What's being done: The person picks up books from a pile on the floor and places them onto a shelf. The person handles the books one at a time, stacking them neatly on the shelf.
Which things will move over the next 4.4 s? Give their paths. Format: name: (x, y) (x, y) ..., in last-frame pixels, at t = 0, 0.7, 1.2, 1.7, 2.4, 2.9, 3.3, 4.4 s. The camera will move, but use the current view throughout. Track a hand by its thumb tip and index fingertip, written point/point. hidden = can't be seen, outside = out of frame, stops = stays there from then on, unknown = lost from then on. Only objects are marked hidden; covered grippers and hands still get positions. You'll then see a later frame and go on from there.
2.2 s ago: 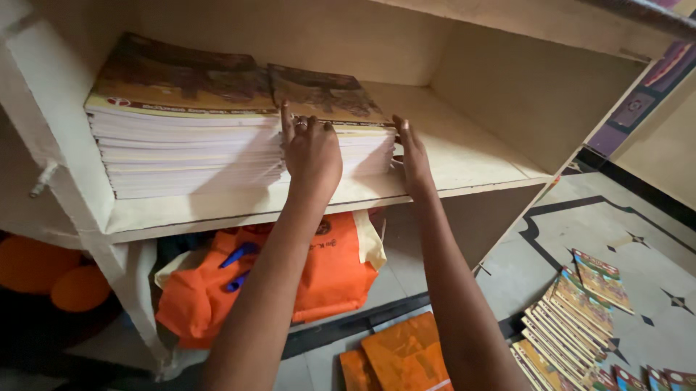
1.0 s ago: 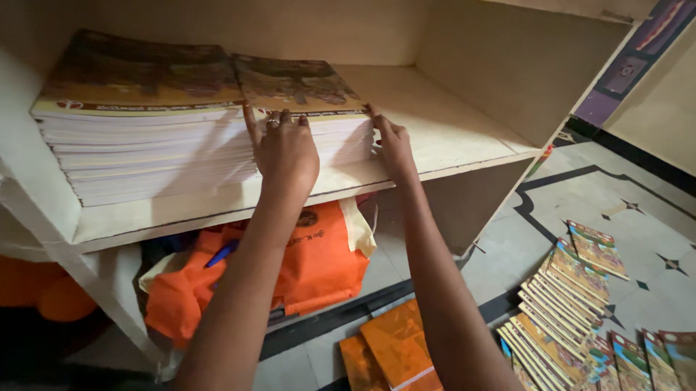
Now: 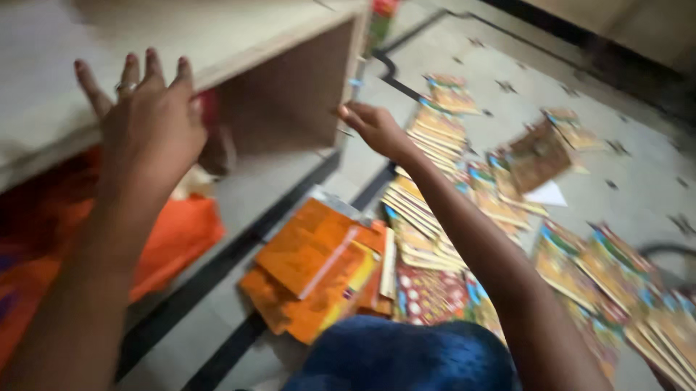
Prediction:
picture-cover textbook: (433, 299) (433, 299) (463, 319) (446, 302) (445, 293) (446, 280) (433, 192) outside
left hand: (194, 106)/(181, 70) (411, 216)/(407, 199) (429, 246)/(422, 231) (422, 267)/(411, 259) (427, 277)/(418, 271) (446, 259)/(442, 244) (446, 169)/(439, 147) unknown
right hand: (345, 116)/(337, 113) (531, 306)/(537, 298) (441, 308)/(458, 286) (435, 281)/(453, 277) (440, 267)/(447, 264) (469, 269)/(477, 266) (454, 250)/(448, 238) outside

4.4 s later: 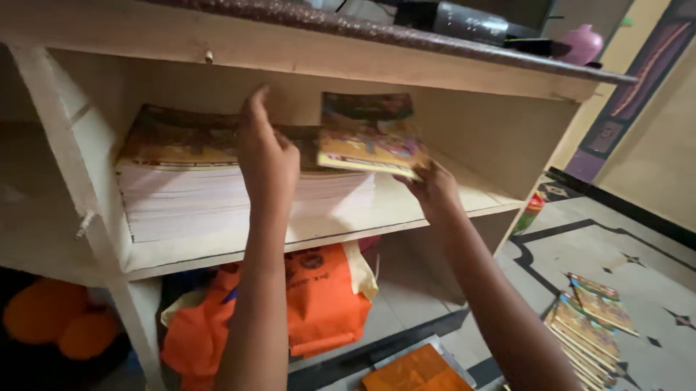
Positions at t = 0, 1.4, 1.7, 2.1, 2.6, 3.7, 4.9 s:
picture-cover textbook: (370, 135) (309, 142) (310, 142) (309, 145) (314, 146) hidden hidden
left hand: (278, 135)/(273, 94) (309, 171)/(311, 173) (310, 173)/(313, 173) (315, 177)/(314, 179) (312, 170)/(320, 176) (475, 292)/(484, 279) outside
right hand: (425, 166)/(418, 160) (377, 170)/(369, 168) (377, 171)/(369, 169) (377, 172)/(367, 174) (379, 171)/(372, 169) outside outside

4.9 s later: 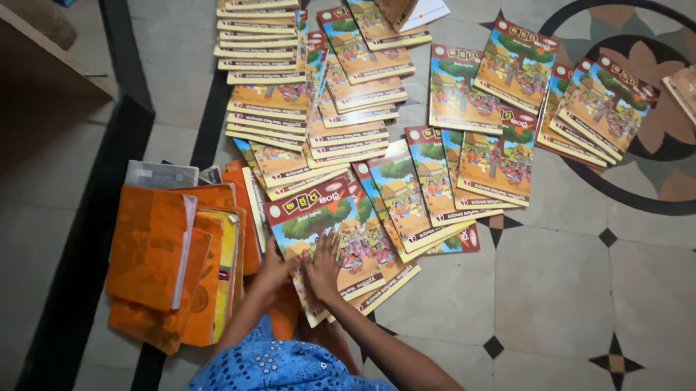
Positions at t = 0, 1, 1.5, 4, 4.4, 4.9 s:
picture-cover textbook: (329, 241) outside hidden hidden hidden hidden
picture-cover textbook: (383, 288) (383, 288) (383, 288) (383, 288) (383, 288) (339, 241)
left hand: (300, 257)/(283, 233) outside unknown
right hand: (304, 253)/(325, 232) (239, 240)/(220, 207) outside (265, 185)/(262, 172) (355, 240)/(367, 219) (321, 234)/(343, 216)

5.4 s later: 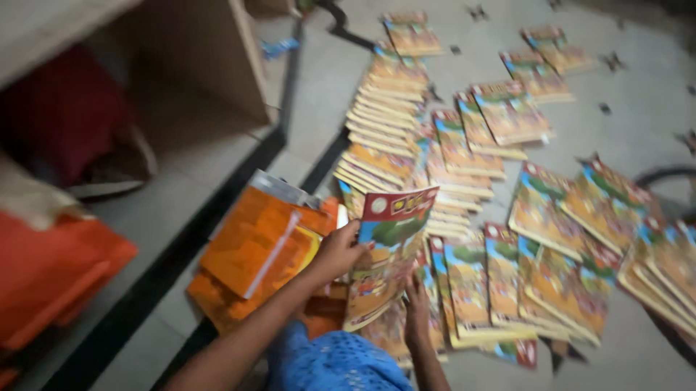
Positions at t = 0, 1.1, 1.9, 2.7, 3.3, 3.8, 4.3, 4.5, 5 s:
picture-cover textbook: (386, 255) outside outside outside stops
picture-cover textbook: hidden hidden hidden hidden (381, 293) (389, 305) (395, 310) (379, 276) (222, 99)
left hand: (372, 244)/(369, 232) outside outside outside (301, 227)/(297, 218) (356, 297)/(354, 302) (378, 299)/(380, 293) (369, 270)/(374, 263) (107, 80)/(67, 39)
right hand: (408, 286)/(415, 273) (44, 5)/outside (19, 30)/(22, 19) (46, 46)/outside (423, 313)/(427, 293) (383, 314)/(406, 308) (392, 322)/(402, 310) (404, 312)/(407, 300) (343, 166)/(347, 159)

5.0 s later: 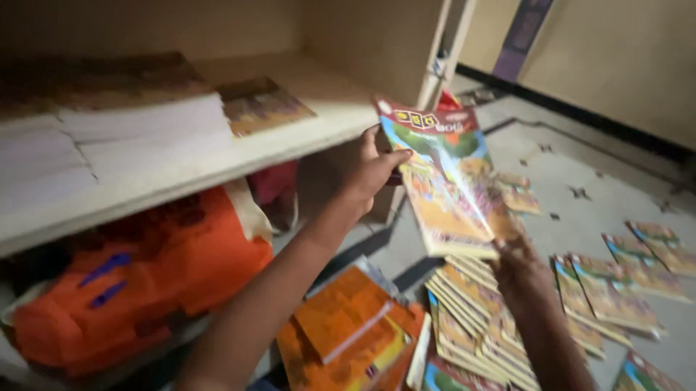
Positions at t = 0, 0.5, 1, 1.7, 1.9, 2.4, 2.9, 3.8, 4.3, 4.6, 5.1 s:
picture-cover textbook: (448, 179) (255, 69) (243, 91) (240, 92) (241, 92) (236, 92) stops
picture-cover textbook: (457, 378) (457, 378) (457, 378) (457, 378) (457, 378) (457, 378) (457, 378) outside outside (479, 346) (431, 158)
left hand: (405, 153)/(385, 128) (252, 97)/(243, 63) (258, 133)/(258, 118) (256, 138)/(257, 134) (256, 138)/(257, 135) (255, 137)/(255, 141) (259, 139)/(258, 142) (433, 379)/(423, 373) outside/(441, 376) (476, 329)/(474, 308) (392, 131)/(391, 119)
right hand: (493, 248)/(497, 244) (329, 98)/(328, 89) (326, 101)/(322, 99) (324, 113)/(317, 97) (324, 112)/(316, 95) (321, 111)/(317, 98) (352, 140)/(350, 112) outside outside outside (513, 219)/(495, 205)

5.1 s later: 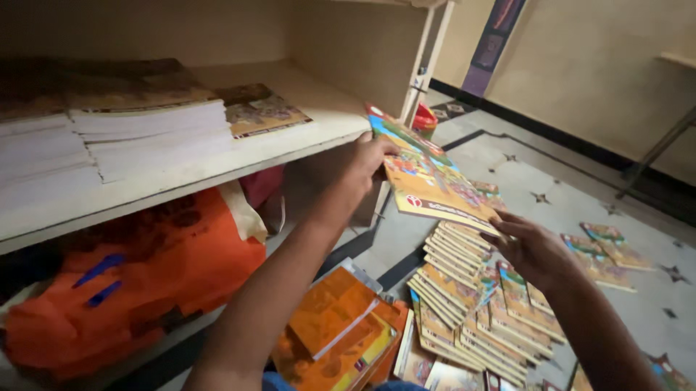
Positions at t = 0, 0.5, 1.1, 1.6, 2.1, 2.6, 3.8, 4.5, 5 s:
picture-cover textbook: (430, 174) (304, 88) (257, 107) (258, 112) (259, 114) (266, 114) hidden hidden hidden
picture-cover textbook: hidden hidden hidden hidden hidden hidden (520, 362) (520, 362) outside
left hand: (397, 151)/(395, 141) (272, 113)/(260, 82) (265, 146)/(270, 137) (264, 144)/(268, 147) (261, 145)/(266, 148) (263, 145)/(264, 150) (449, 363)/(439, 347) (479, 371)/(469, 358) (475, 384)/(480, 355)
right hand: (499, 224)/(483, 213) (361, 114)/(359, 99) (320, 122)/(315, 117) (320, 128)/(314, 122) (310, 129)/(310, 124) (317, 130)/(319, 118) outside/(515, 390) outside outside

